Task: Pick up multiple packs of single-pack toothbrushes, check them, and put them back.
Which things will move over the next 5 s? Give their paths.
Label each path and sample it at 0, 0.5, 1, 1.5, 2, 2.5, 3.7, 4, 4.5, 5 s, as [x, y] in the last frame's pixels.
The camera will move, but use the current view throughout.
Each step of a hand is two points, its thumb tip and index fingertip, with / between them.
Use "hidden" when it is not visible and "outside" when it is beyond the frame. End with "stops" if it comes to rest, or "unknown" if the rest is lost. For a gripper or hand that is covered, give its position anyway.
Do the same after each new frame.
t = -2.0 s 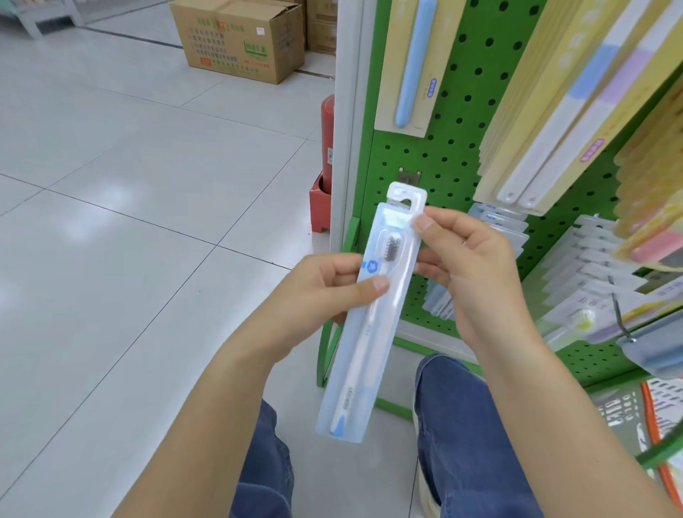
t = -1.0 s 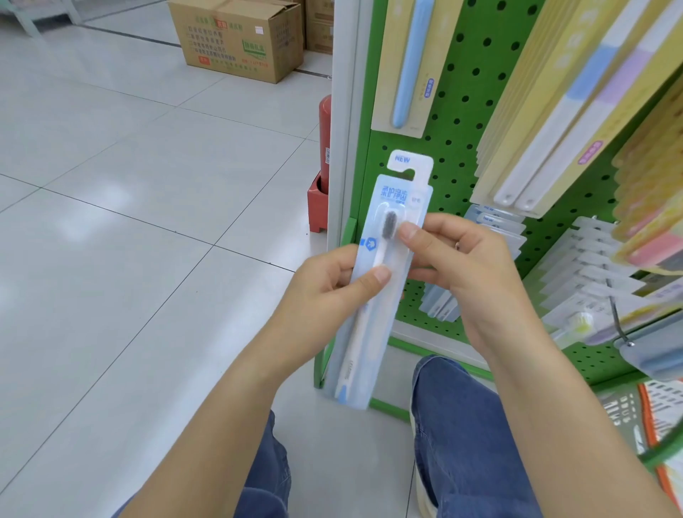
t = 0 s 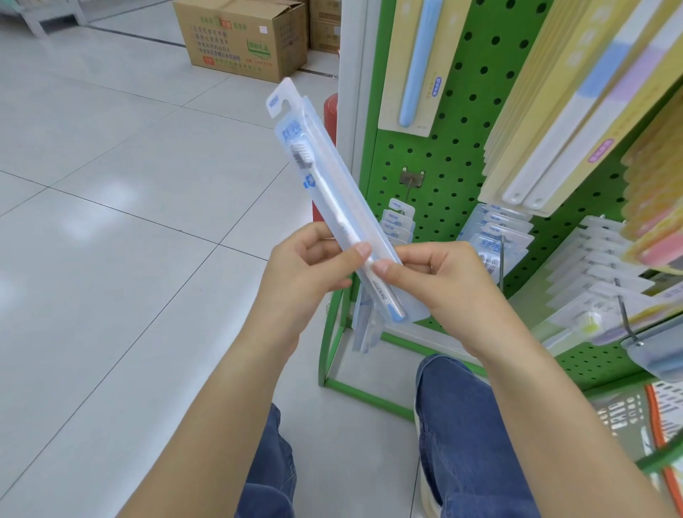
light blue single toothbrush pack: [344, 211] [330, 204] [319, 198] [363, 172] [329, 214] [342, 276] [426, 280] [422, 254] [419, 237] [414, 232]
left hand: [366, 245]/[361, 232] [341, 231]/[348, 211] [329, 218]/[336, 194] [342, 215]/[353, 195] [348, 230]/[364, 235] [341, 220]/[362, 256] [367, 230]/[389, 235] [364, 217]/[391, 223] [364, 212]/[382, 222] [362, 214]/[377, 219]
right hand: [373, 263]/[361, 260] [370, 288]/[357, 271] [388, 234]/[360, 255] [372, 265]/[382, 263] [361, 303]/[376, 295] [397, 231]/[395, 222] [460, 238]/[447, 247] [453, 214]/[446, 210] [441, 190]/[430, 189] [431, 190]/[418, 185]

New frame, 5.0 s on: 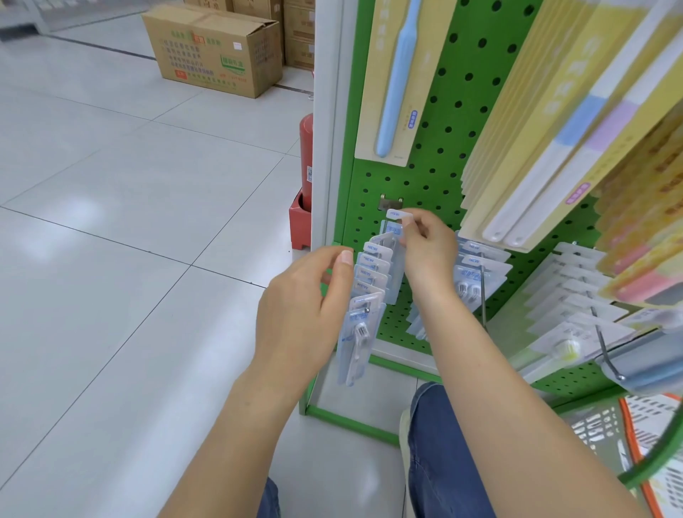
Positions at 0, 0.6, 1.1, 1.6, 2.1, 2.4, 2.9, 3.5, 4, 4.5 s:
light blue single toothbrush pack: [394, 256] [383, 245] stops
light blue twin toothbrush pack: [463, 294] [463, 294] [463, 294] [463, 294] [463, 294] [470, 309] [511, 392] [539, 490] [526, 475] [535, 493]
left hand: [340, 251]/[356, 253] [359, 308]/[366, 259] [378, 305]/[344, 242] [387, 273]/[354, 227] [409, 382]/[361, 407] [442, 367]/[402, 346] [450, 388]/[418, 353] [542, 440]/[535, 431] [522, 419]/[502, 399] [556, 450]/[531, 441]
right hand: [410, 217]/[397, 211] [399, 232]/[399, 215] [401, 286]/[403, 256] [465, 315]/[446, 297] [522, 319]/[523, 256] [507, 293]/[500, 267] [536, 343]/[533, 336] [571, 376]/[558, 390] [555, 419]/[533, 425] [554, 429]/[534, 447]

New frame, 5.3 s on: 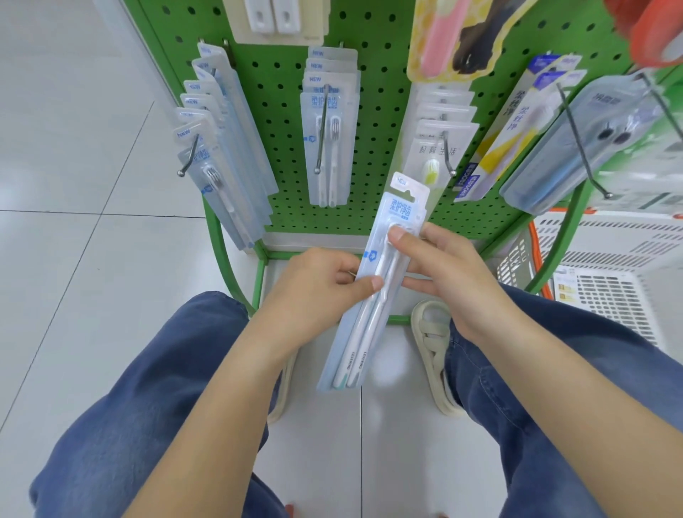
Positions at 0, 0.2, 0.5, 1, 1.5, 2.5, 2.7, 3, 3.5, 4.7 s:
light blue twin toothbrush pack: [374, 283] [372, 283] [372, 282] [372, 276] [370, 277] [351, 286] [359, 284] [369, 279] [369, 261] [387, 321]
left hand: [388, 282]/[384, 286] [366, 305]/[379, 293] [359, 270]/[359, 270] [384, 284]/[379, 263] [415, 307]/[393, 259] [357, 289]/[372, 266] [366, 280]/[378, 263] [368, 283]/[378, 265] [350, 252]/[351, 236] [390, 253]/[375, 288]
right hand: [391, 230]/[381, 230] [390, 230]/[381, 227] [381, 268]/[365, 257] [377, 265]/[359, 255] [369, 266]/[355, 258] [368, 266]/[358, 262] [370, 281]/[362, 269] [381, 295]/[361, 274] [393, 326]/[380, 295] [421, 262]/[416, 253]

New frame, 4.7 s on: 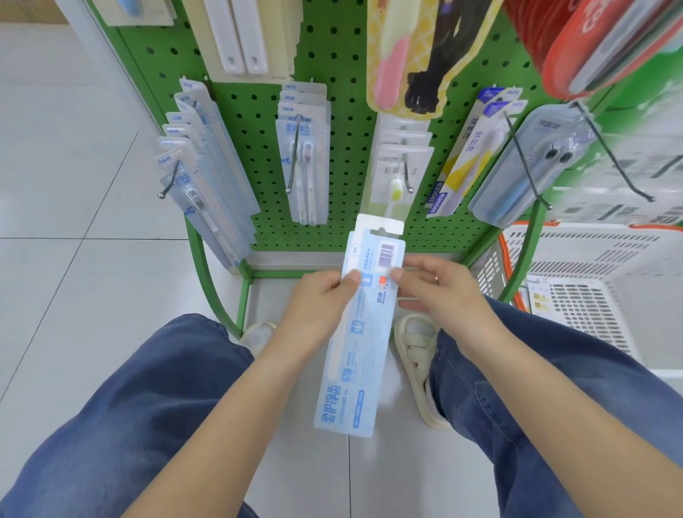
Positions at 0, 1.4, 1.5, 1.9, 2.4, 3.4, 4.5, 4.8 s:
light blue twin toothbrush pack: [361, 329] [387, 281] [382, 278] [345, 283] [302, 260] [306, 242] [299, 227] [302, 223]
light blue twin toothbrush pack: [304, 171] [304, 171] [304, 171] [304, 171] [304, 171] [304, 171] [310, 155] [327, 208]
left hand: [362, 265]/[351, 299] [372, 317]/[369, 267] [367, 305]/[368, 273] [357, 286]/[361, 270] [318, 250]/[269, 185] [311, 240]/[252, 181] [298, 230]/[240, 171] [301, 233]/[246, 170]
right hand: [391, 272]/[387, 264] [394, 259]/[390, 270] [386, 267]/[384, 257] [356, 249]/[366, 234] [296, 222]/[311, 211] [314, 209]/[317, 202] [319, 146]/[306, 142] [338, 194]/[325, 177]

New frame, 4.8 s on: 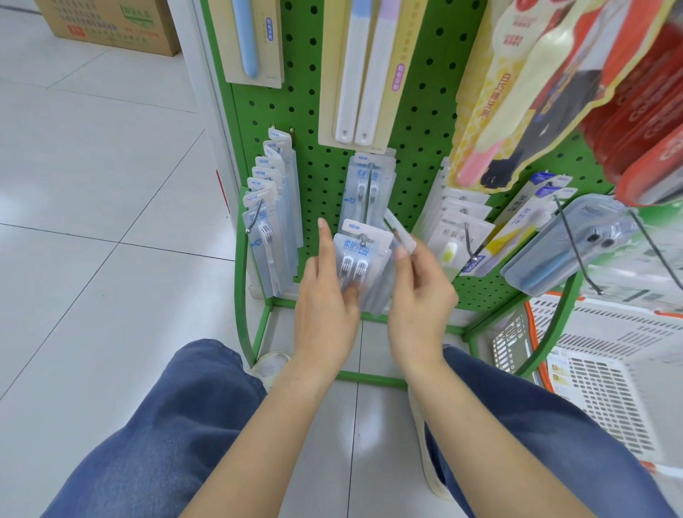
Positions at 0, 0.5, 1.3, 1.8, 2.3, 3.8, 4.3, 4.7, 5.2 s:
light blue twin toothbrush pack: [390, 262] [441, 340] [434, 380] [426, 356] [424, 365] [439, 316] [436, 327] [431, 330] [453, 335]
left hand: [356, 278]/[320, 216] [346, 266]/[319, 229] [447, 333]/[440, 325] [441, 331]/[429, 312] [445, 333]/[433, 312] [399, 346]/[393, 334] [372, 329]/[367, 319] [384, 340]/[374, 330] [385, 369]/[386, 343]
right hand: [401, 250]/[392, 234] [467, 323]/[461, 304] [472, 300]/[456, 311] [455, 308]/[434, 324] [461, 311]/[439, 317] [489, 302]/[469, 303] [494, 310]/[486, 316] [483, 314]/[473, 316] [458, 331]/[462, 318]

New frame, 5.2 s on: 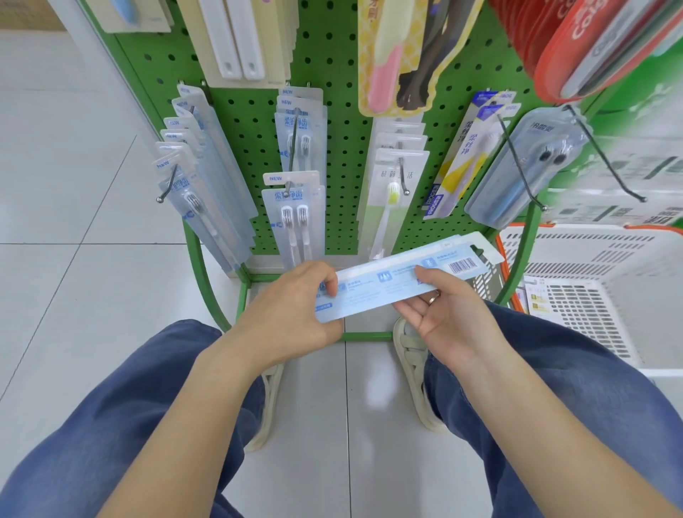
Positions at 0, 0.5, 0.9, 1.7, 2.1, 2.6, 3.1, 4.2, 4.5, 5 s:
light blue twin toothbrush pack: [403, 277] [390, 288] [368, 303] [383, 270] [357, 280] [360, 247] [330, 215] [300, 167] stops
left hand: [340, 321]/[334, 295] [356, 325]/[353, 316] [370, 319]/[367, 315] [379, 310]/[377, 246] [363, 300]/[367, 277] [298, 176]/[300, 159] [295, 173]/[294, 177] [271, 157]/[283, 149] stops
right hand: [409, 272]/[411, 258] [404, 265]/[393, 250] [380, 283]/[364, 273] [349, 294]/[360, 251] [363, 232]/[351, 225] [375, 200]/[366, 205] [343, 184]/[329, 178] [328, 129]/[331, 109] [312, 115]/[319, 107] [316, 115]/[323, 134]

